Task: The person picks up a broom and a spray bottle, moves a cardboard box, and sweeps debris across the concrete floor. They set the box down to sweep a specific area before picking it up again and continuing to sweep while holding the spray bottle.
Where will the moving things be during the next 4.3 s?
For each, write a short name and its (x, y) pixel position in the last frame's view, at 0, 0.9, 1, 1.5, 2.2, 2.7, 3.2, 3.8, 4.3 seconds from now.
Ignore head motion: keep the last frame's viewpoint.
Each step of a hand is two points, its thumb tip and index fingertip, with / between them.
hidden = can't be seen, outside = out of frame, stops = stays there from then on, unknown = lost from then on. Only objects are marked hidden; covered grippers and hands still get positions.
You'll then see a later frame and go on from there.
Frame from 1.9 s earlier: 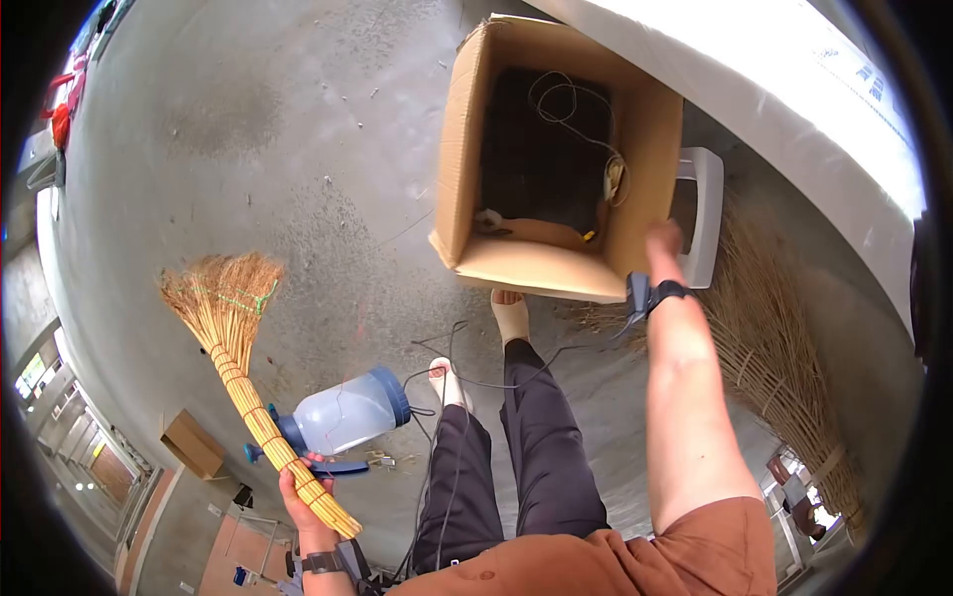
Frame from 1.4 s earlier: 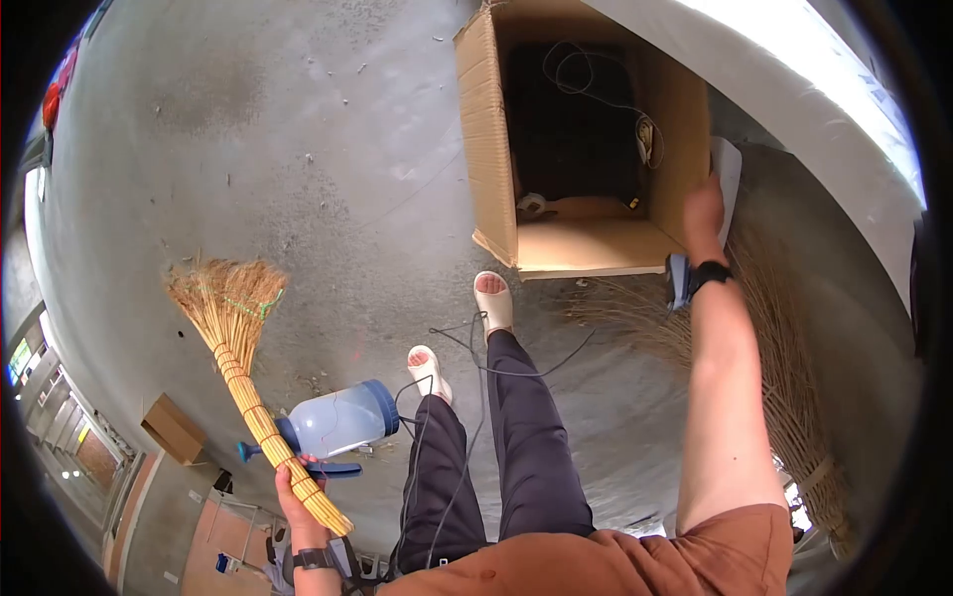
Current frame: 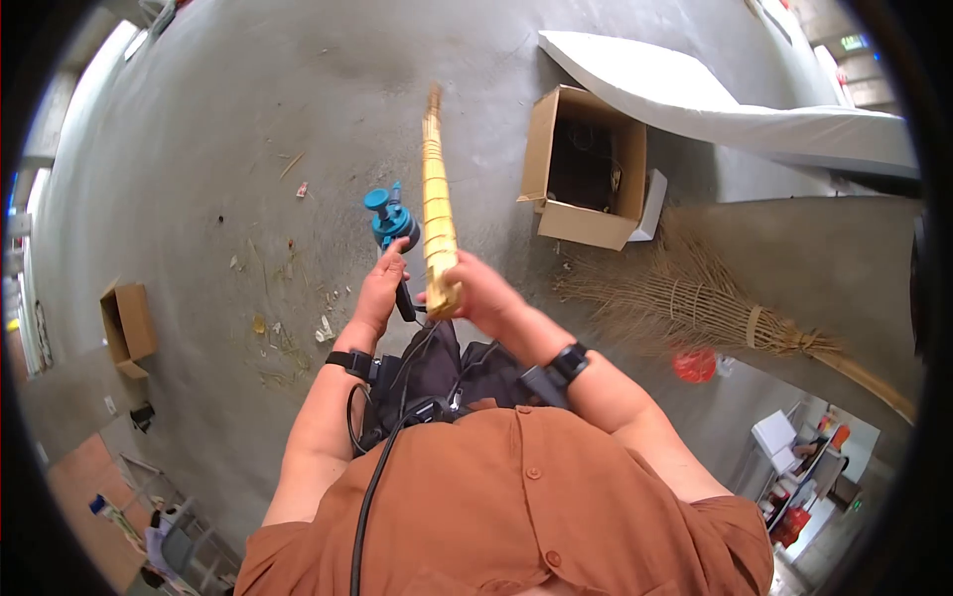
short straw hand broom: (436, 201) (391, 394) (349, 400) (263, 447) (236, 457) (211, 462) (221, 456) (256, 446) (276, 424)
pump spray bottle with blue top: (393, 226) (363, 447) (364, 462) (331, 495) (304, 502) (299, 511) (298, 501) (316, 487) (318, 487)
left hand: (400, 257)/(404, 240) (347, 449)/(330, 428) (343, 465)/(330, 443) (340, 501)/(316, 480) (310, 507)/(293, 484) (310, 503)/(291, 479) (316, 495)/(295, 472) stops
right hand: (447, 276)/(428, 259) (458, 456)/(439, 427) (414, 463)/(404, 429) (322, 497)/(318, 470) (300, 504)/(301, 479) (280, 509)/(281, 478) (286, 506)/(287, 470) (309, 499)/(312, 463) (318, 485)/(323, 453)

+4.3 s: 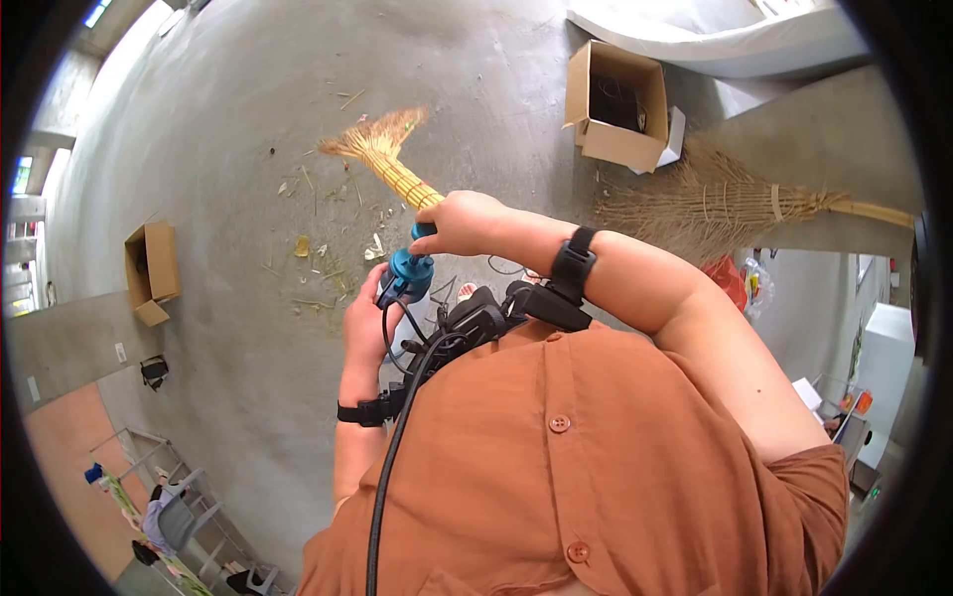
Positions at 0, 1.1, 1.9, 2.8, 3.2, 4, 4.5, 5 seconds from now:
short straw hand broom: (392, 168) (649, 290) (625, 207) (635, 180) (593, 138) (546, 168) (524, 205) (554, 185)
pump spray bottle with blue top: (408, 283) (432, 262) (440, 293) (456, 317) (458, 344) (447, 355) (439, 393) (431, 351)
left hand: (406, 303)/(386, 270) (415, 275)/(413, 253) (428, 280)/(416, 269) (442, 310)/(428, 300) (438, 356)/(423, 344) (422, 381)/(410, 372) (425, 415)/(411, 408) (423, 370)/(401, 351)
right hand: (421, 253)/(428, 227) (650, 322)/(648, 325) (625, 232)/(626, 232) (644, 209)/(646, 211) (597, 159)/(598, 161) (560, 190)/(557, 192) (540, 222)/(537, 227) (593, 223)/(591, 225)

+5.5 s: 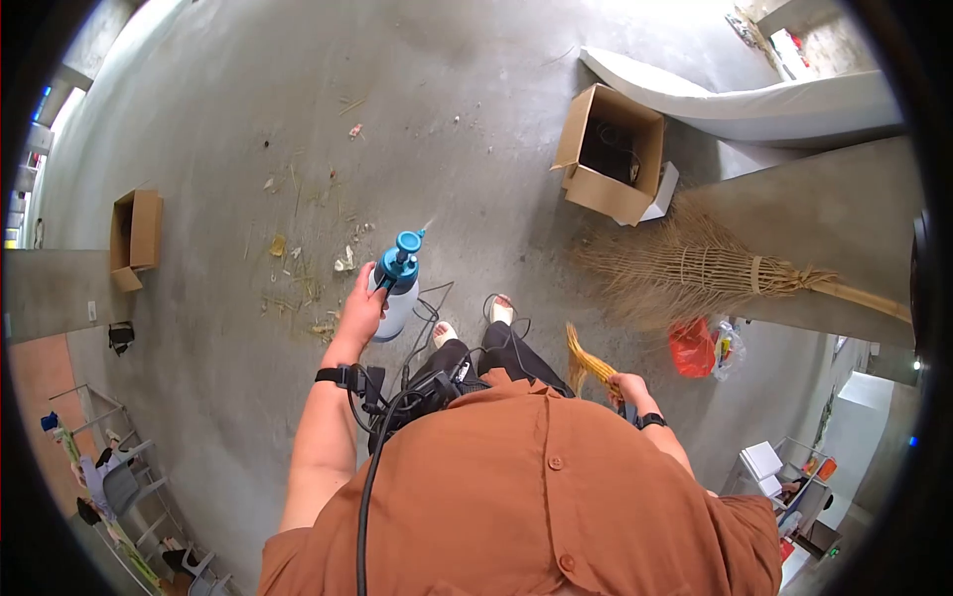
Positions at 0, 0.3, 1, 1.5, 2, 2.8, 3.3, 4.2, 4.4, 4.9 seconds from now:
short straw hand broom: (590, 364) (594, 355) (571, 316) (563, 324) (549, 326) (522, 305) (549, 286) (559, 188) (540, 167) (528, 180)
pump spray bottle with blue top: (395, 288) (401, 274) (329, 339) (357, 404) (372, 453) (351, 434) (325, 345) (418, 193) (427, 183) (388, 253)
left hand: (385, 292)/(375, 263) (387, 272)/(376, 246) (311, 340)/(299, 329) (342, 410)/(331, 398) (362, 462)/(361, 457) (341, 446)/(338, 436) (313, 356)/(298, 340) (402, 225)/(387, 193) (409, 211)/(393, 187) (369, 265)/(362, 270)
right hand: (609, 378)/(608, 384) (618, 377)/(617, 381) (612, 343)/(612, 344) (608, 343)/(610, 346) (593, 335)/(593, 335) (565, 312)/(567, 313) (587, 303)/(589, 302) (592, 217)/(603, 220) (578, 202)/(584, 204) (562, 194)/(572, 195)

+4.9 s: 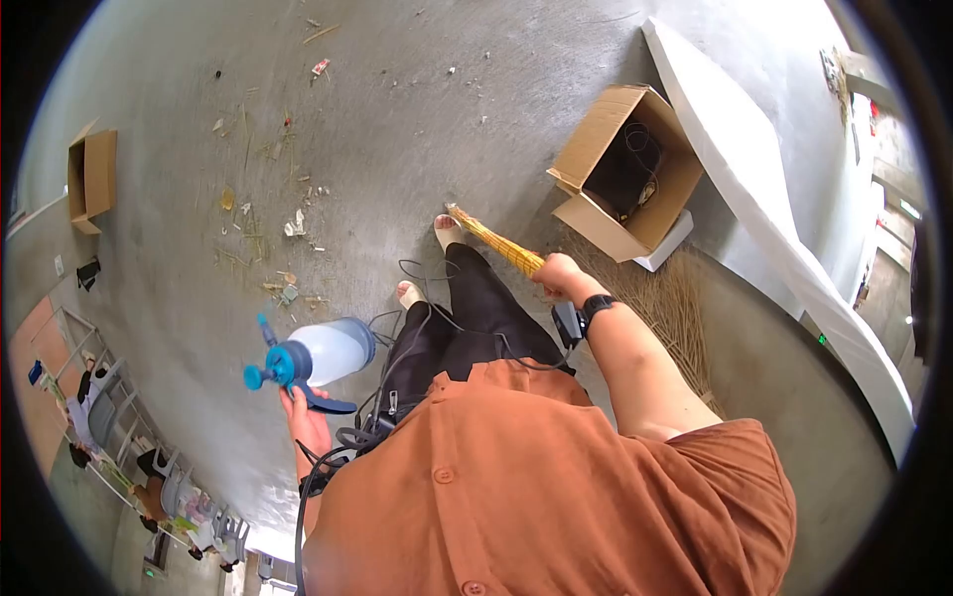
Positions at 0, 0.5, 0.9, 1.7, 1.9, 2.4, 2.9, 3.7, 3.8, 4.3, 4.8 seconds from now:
short straw hand broom: (500, 244) (527, 39) (444, 121) (355, 104) (340, 204) (319, 307) (290, 208) (294, 232) (292, 277) (321, 375) (187, 242)
pump spray bottle with blue top: (314, 356) (331, 423) (339, 404) (398, 444) (393, 446) (389, 459) (411, 463) (387, 457) (396, 457) (414, 457) (384, 445)
left hand: (294, 388)/(289, 373) (309, 439)/(310, 435) (322, 432)/(324, 426) (394, 461)/(395, 459) (389, 467)/(393, 464) (391, 482)/(391, 477) (411, 480)/(418, 479) (388, 476)/(390, 470) (397, 476)/(399, 469) (418, 477)/(422, 471) (388, 467)/(394, 462)
right hand: (532, 280)/(544, 284) (543, 90)/(554, 76) (494, 159)/(495, 149) (403, 133)/(413, 134) (383, 209)/(394, 211) (337, 299)/(339, 292) (329, 215)/(324, 197) (332, 238)/(329, 215) (330, 276)/(326, 255) (334, 370)/(336, 361) (196, 224)/(191, 215)

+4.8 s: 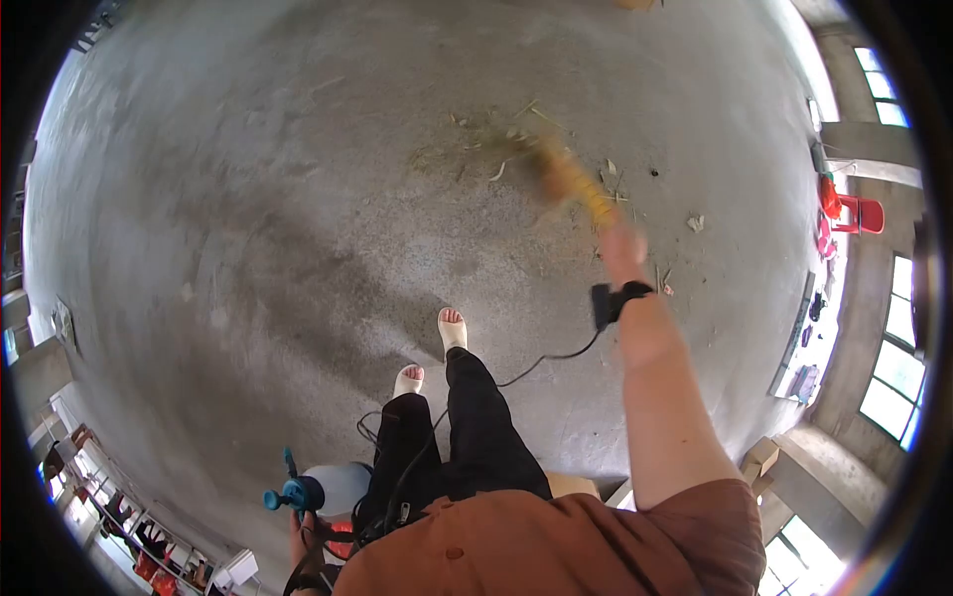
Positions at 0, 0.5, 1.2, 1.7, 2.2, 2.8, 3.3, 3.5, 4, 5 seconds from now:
short straw hand broom: (573, 179) (566, 167) (439, 190) (567, 94) (424, 128) (675, 56) (507, 72) (558, 72) (680, 83) (762, 116)
pump spray bottle with blue top: (323, 490) (324, 447) (292, 412) (291, 382) (297, 355) (331, 276) (318, 233) (309, 252) (314, 240) (455, 110)
left hand: (309, 514)/(308, 507) (306, 479)/(304, 469) (275, 441)/(276, 434) (273, 405)/(274, 400) (275, 388)/(272, 380) (294, 315)/(287, 303) (281, 248)/(273, 246) (270, 274)/(262, 268) (278, 259)/(271, 259) (434, 91)/(404, 104)
right hand: (604, 227)/(612, 214) (596, 232)/(608, 216) (486, 209)/(489, 215) (596, 138)/(601, 132) (459, 153)/(462, 148) (684, 95)/(692, 92) (541, 110)/(537, 111) (596, 102)/(595, 106) (698, 132)/(704, 127) (756, 137)/(760, 142)

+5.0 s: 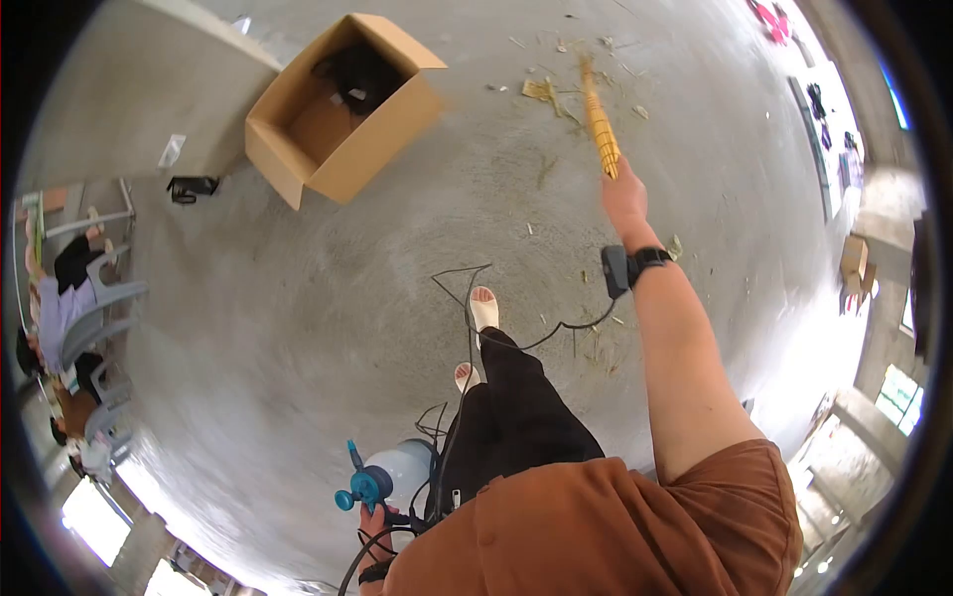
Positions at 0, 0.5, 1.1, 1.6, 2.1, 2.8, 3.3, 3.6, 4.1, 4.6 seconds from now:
short straw hand broom: (600, 125) (572, 228) (652, 329) (605, 365) (687, 416) (683, 437) (635, 463) (690, 410) (666, 468) (631, 455)
pump spray bottle with blue top: (387, 475) (344, 407) (337, 390) (319, 377) (378, 346) (524, 370) (538, 334) (566, 282) (631, 239) (686, 287)
left hand: (377, 503)/(373, 492) (325, 445)/(317, 427) (317, 409)/(313, 392) (298, 395)/(291, 369) (350, 366)/(342, 343) (508, 393)/(503, 368) (531, 349)/(521, 318) (561, 291)/(549, 258) (637, 237)/(622, 212) (706, 286)/(691, 264)
right hand: (607, 177)/(618, 166) (606, 270)/(611, 258) (641, 386)/(654, 374) (616, 391)/(617, 386) (641, 450)/(641, 454) (661, 453)/(657, 453) (619, 466)/(610, 466) (677, 422)/(671, 420) (644, 479)/(635, 481) (623, 456)/(614, 456)

